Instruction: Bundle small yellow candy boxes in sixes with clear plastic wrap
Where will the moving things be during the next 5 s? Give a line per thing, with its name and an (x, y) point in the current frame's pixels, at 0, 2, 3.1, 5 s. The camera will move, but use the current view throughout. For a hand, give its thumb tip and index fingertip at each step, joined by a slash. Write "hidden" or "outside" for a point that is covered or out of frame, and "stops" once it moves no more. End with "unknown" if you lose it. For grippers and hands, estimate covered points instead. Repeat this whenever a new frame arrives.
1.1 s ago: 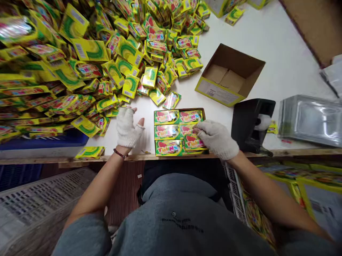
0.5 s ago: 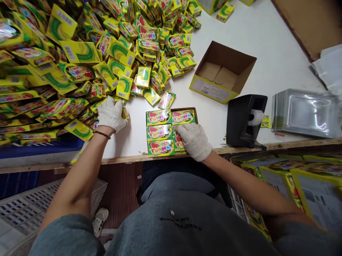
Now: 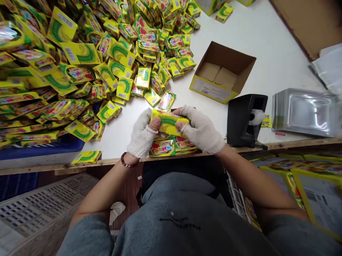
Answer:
small yellow candy boxes: (169, 123) (173, 115) (173, 115) hidden
left hand: (161, 116)/(161, 116) (172, 112)/(169, 102) (161, 112)/(161, 103) (186, 138)/(187, 124)
right hand: (175, 125)/(170, 116) (182, 108)/(174, 105) (184, 106)/(178, 106) unknown

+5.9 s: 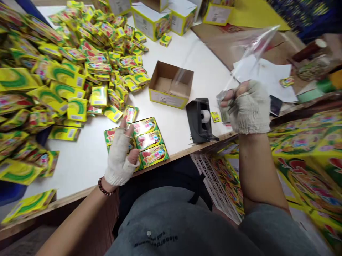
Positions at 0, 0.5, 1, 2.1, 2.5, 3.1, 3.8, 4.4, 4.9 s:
clear plastic cover: (227, 60) (133, 148) (137, 149) stops
left hand: (137, 149)/(134, 122) (154, 132)/(156, 122) (159, 134)/(157, 122) (161, 145)/(161, 129) (162, 150)/(158, 130) (162, 147)/(159, 129) (162, 148)/(160, 130) (159, 142)/(161, 130) (113, 163)/(110, 146)
right hand: (234, 88)/(237, 93) (159, 144)/(165, 145) (164, 155)/(169, 145) (164, 158)/(167, 158) (219, 128)/(218, 131) (218, 147)/(219, 152) (161, 142)/(167, 142) (160, 142)/(162, 140) (159, 165)/(150, 155)

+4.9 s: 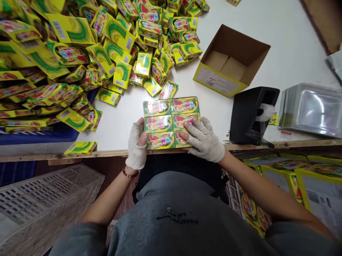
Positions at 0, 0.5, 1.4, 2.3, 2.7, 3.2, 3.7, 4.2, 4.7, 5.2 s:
display carton of yellow candy boxes: (172, 124) (186, 111) (180, 111) (184, 103) (182, 105) (180, 108) (179, 107) (181, 110) (197, 109) (196, 110)
clear plastic cover: (172, 123) (186, 110) (180, 110) (181, 102) (180, 103) (179, 107) (179, 106) (181, 109) (196, 108) (195, 109)
left hand: (148, 132)/(145, 115) (171, 129)/(162, 131) (165, 139)/(158, 135) (174, 135)/(172, 139) (172, 138)/(173, 139) (168, 141)/(180, 135) (183, 133)/(184, 134) (156, 96)/(152, 99) (175, 129)/(166, 132) (172, 133)/(167, 137)
right hand: (185, 147)/(178, 135) (189, 135)/(176, 129) (179, 136)/(166, 128) (271, 141)/(267, 143) (240, 150)/(240, 156) (187, 132)/(189, 140) (194, 136)/(195, 141) (162, 141)/(162, 123) (194, 138)/(188, 129) (195, 138)/(183, 136)

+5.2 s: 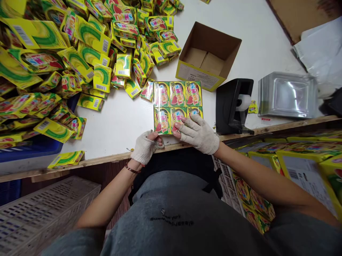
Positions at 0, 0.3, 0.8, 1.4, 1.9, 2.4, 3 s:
display carton of yellow candy boxes: (178, 108) (178, 107) (183, 93) (183, 94) (184, 95) (184, 92) (180, 90)
clear plastic cover: (178, 107) (178, 106) (183, 92) (183, 93) (184, 94) (185, 92) (180, 86)
left hand: (159, 133)/(155, 137) (161, 137)/(162, 139) (175, 124)/(175, 127) (175, 127)/(174, 128) (172, 127)/(174, 128) (184, 124)/(179, 124) (189, 112)/(184, 95)
right hand: (184, 135)/(171, 135) (188, 139)/(178, 137) (244, 124)/(242, 127) (228, 142)/(227, 147) (185, 124)/(185, 130) (180, 126)/(184, 135) (187, 92)/(190, 79)

